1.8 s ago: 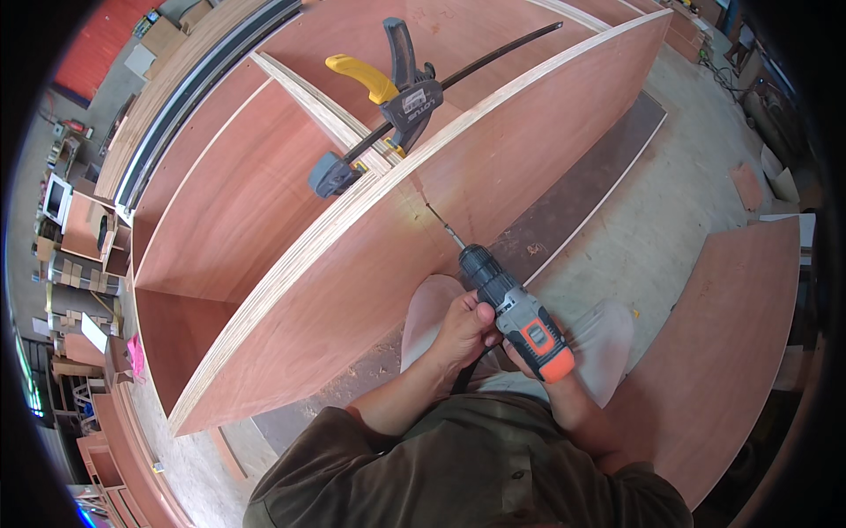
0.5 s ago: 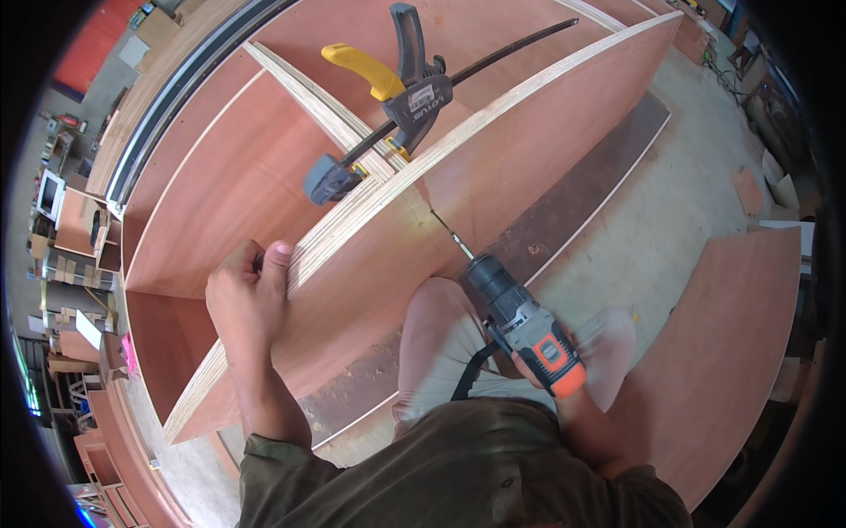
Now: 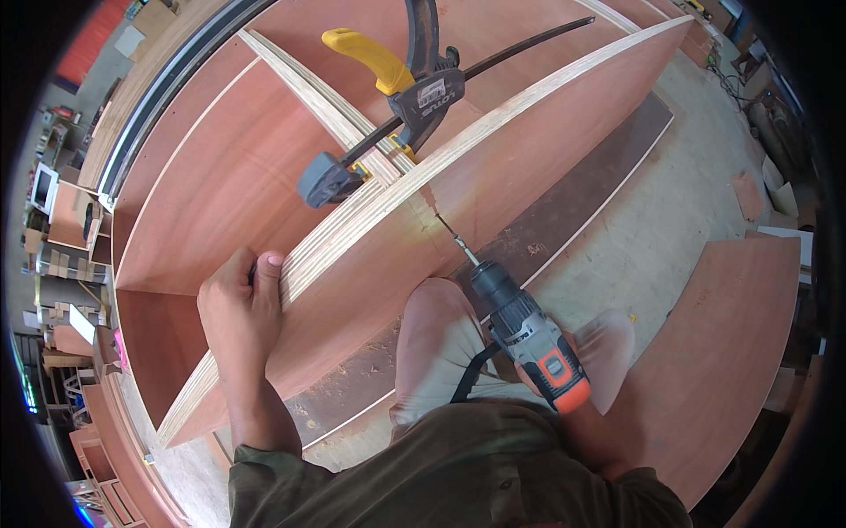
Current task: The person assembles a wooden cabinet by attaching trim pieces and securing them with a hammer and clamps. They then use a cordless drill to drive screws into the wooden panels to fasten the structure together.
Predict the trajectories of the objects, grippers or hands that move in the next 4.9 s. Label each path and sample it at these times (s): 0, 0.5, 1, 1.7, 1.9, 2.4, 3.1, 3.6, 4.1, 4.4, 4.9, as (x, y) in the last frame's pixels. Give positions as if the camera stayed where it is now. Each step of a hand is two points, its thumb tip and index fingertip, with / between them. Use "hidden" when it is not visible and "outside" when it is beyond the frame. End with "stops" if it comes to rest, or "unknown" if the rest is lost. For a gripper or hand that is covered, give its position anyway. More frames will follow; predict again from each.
orange and gray cordless drill: (534, 343) (539, 342) (541, 338) (554, 294) (555, 294) (572, 341) (546, 328) (513, 291) (502, 293) (510, 304) (521, 321)
small black screw: (444, 224) (451, 235) (455, 238) hidden hidden hidden hidden hidden hidden hidden hidden
left hand: (275, 249)/(252, 286) (274, 256)/(251, 294) (274, 262)/(253, 297) (268, 238)/(259, 267) (266, 244)/(262, 270) (257, 230)/(251, 253) (239, 236)/(247, 249) (235, 225)/(248, 241) (271, 230)/(279, 253) (275, 236)/(276, 268) (278, 247)/(266, 277)
right hand: (502, 362)/(517, 336) (516, 366)/(522, 338) (513, 353)/(514, 330) (538, 321)/(537, 303) (540, 331)/(537, 320) (544, 368)/(551, 355) (520, 361)/(522, 347) (493, 329)/(497, 309) (484, 324)/(490, 300) (493, 332)/(497, 307) (515, 339)/(515, 309)

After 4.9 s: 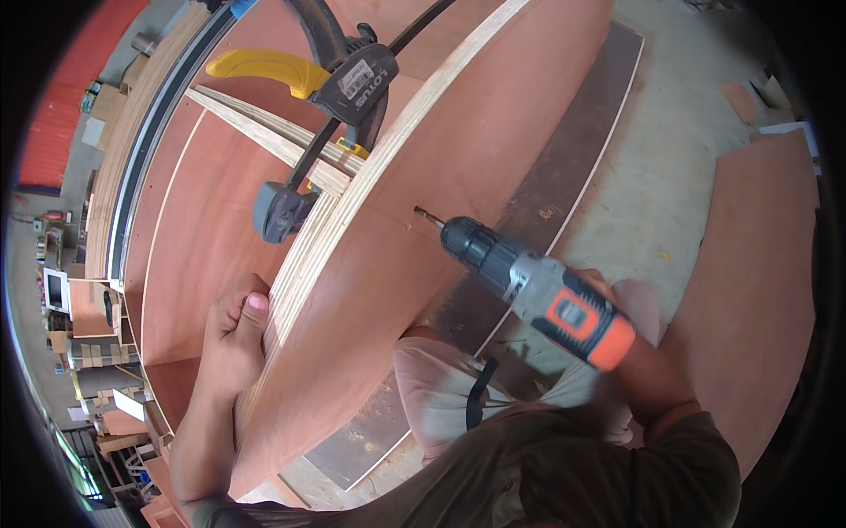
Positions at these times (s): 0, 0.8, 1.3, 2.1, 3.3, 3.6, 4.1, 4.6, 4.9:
orange and gray cordless drill: (545, 296) (542, 296) (604, 276) (610, 283) (593, 302) (585, 300) (542, 301) (521, 309) (521, 308)
small black screw: hidden hidden hidden hidden (487, 259) (480, 262) (470, 249) (454, 244) (455, 244)
left hand: (260, 286)/(262, 318) (262, 290)/(268, 320) (380, 345)/(384, 346) (476, 295)/(485, 294) (472, 253)/(481, 256) (472, 256)/(479, 259) (471, 250)/(476, 249) (459, 247)/(464, 247) (458, 247)/(465, 248)
right hand: (543, 318)/(536, 284) (553, 311)/(539, 271) (588, 318)/(583, 305) (599, 320)/(601, 308) (591, 336)/(576, 313) (583, 333)/(565, 312) (534, 316)/(519, 303) (515, 318)/(498, 306) (515, 318)/(499, 306)

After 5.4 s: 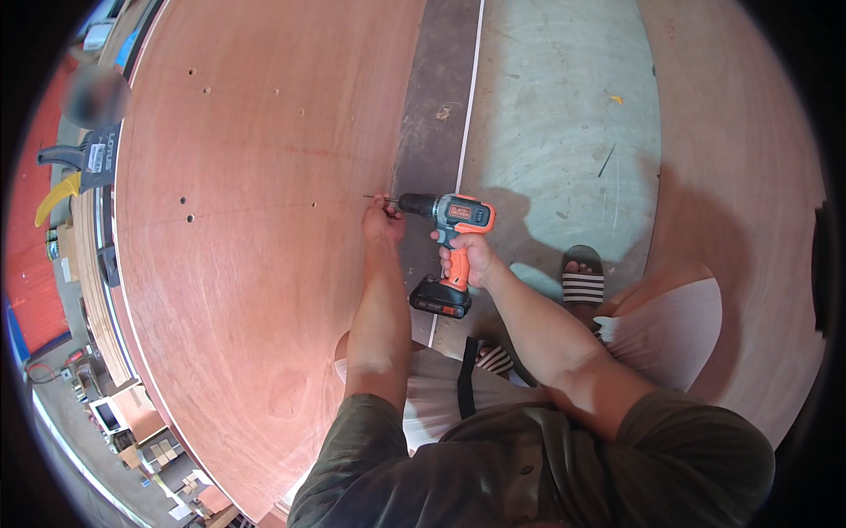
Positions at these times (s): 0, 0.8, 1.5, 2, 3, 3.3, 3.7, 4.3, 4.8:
orange and gray cordless drill: (457, 227) (455, 229) (460, 235) (461, 231) (457, 228) (453, 222) (447, 218) (445, 222) (438, 217)
left hand: (376, 196)/(380, 194) (435, 254)/(421, 241) (458, 261)/(457, 253) (457, 260)/(456, 253) (454, 259)/(454, 251) (453, 252)/(454, 244) (446, 249)/(447, 242) (440, 249)/(442, 240) (430, 242)/(425, 240)
right hand: (453, 243)/(435, 237) (447, 243)/(433, 237) (453, 248)/(439, 243) (453, 247)/(438, 241) (450, 244)/(438, 241) (447, 238)/(436, 236) (438, 237)/(431, 234) (432, 237)/(429, 236) (425, 235)/(422, 235)

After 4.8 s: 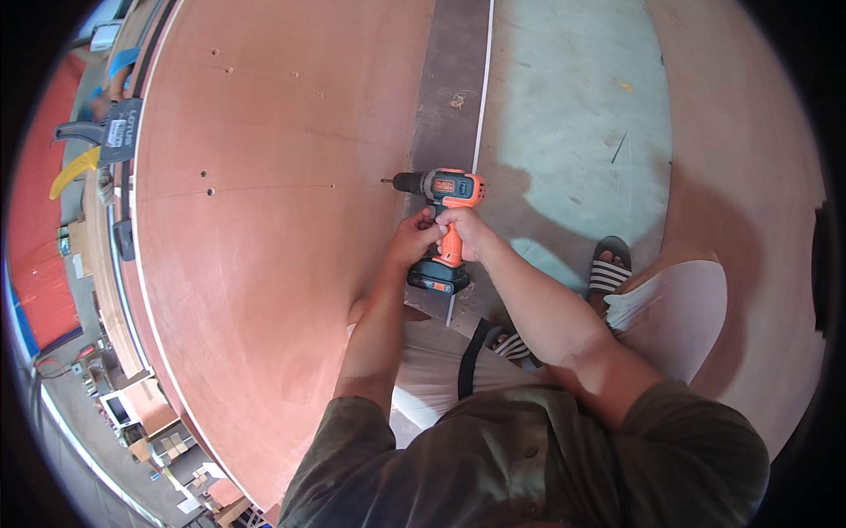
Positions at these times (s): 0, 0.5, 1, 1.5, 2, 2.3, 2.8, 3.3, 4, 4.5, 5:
orange and gray cordless drill: (449, 201) (446, 204) (453, 211) (446, 205) (447, 207) (469, 198) (475, 203) (447, 204) (446, 207) (446, 207) (457, 199)
left hand: (442, 226)/(437, 225) (126, 329)/(131, 335) (141, 330)/(169, 332) (143, 329)/(164, 341) (142, 335)/(162, 344) (136, 315)/(161, 325) (128, 317)/(149, 314) (132, 325)/(148, 322) (136, 325)/(159, 320) stops
right hand: (437, 218)/(434, 219) (437, 222)/(428, 218) (441, 230)/(435, 228) (437, 224)/(427, 220) (437, 228)/(430, 225) (457, 215)/(446, 209) (468, 222)/(455, 216) (440, 224)/(429, 220) (436, 226)/(424, 220) (432, 223)/(432, 219) (439, 217)/(441, 215)

